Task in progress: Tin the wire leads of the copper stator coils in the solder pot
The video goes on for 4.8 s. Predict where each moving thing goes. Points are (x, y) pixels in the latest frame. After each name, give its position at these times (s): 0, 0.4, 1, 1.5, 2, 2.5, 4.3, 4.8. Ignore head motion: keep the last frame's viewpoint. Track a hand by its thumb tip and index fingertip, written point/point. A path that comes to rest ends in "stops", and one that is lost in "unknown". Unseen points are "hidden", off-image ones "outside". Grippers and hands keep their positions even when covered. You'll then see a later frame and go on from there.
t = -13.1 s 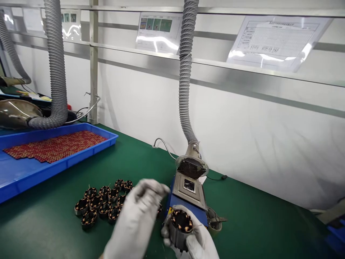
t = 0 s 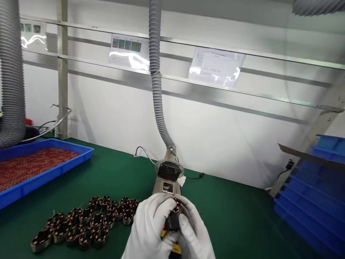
copper-wound stator with steel core: (172, 217) (174, 250) (161, 227) (159, 225) (159, 226) (158, 226) hidden hidden
left hand: (174, 225)/(173, 201) (170, 256)/(177, 232) (145, 196)/(150, 205) (156, 206)/(157, 211) (148, 205)/(147, 208) (148, 207)/(147, 209) (141, 191)/(142, 186) (142, 194)/(139, 186)
right hand: (185, 211)/(176, 199) (201, 213)/(196, 225) (168, 225)/(158, 204) (163, 219)/(154, 205) (163, 223)/(154, 205) (163, 222)/(155, 206) unknown

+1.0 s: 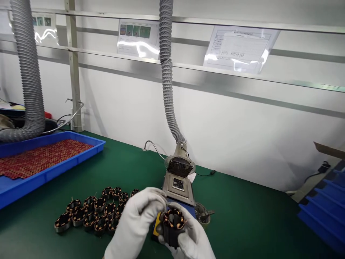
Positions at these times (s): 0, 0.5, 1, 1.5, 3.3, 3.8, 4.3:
left hand: (158, 195)/(162, 204) (170, 207)/(171, 212) (161, 206)/(160, 210) (162, 209)/(160, 211) (153, 191)/(153, 185) (155, 194)/(150, 184) (167, 214)/(165, 195)
right hand: (184, 231)/(171, 203) (178, 222)/(166, 204) (178, 226)/(166, 204) (177, 225)/(167, 205) unknown

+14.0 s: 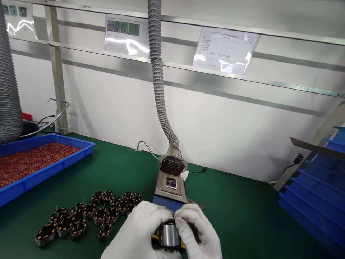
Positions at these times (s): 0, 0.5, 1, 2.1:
copper-wound stator with steel core: (170, 235) (165, 220) (165, 219) (162, 219)
left hand: (171, 245)/(175, 225) (160, 225)/(173, 204) (155, 213)/(160, 201) (137, 197)/(136, 190)
right hand: (179, 214)/(175, 222) (172, 218)/(163, 198) (172, 220)/(160, 201) (166, 223)/(158, 202)

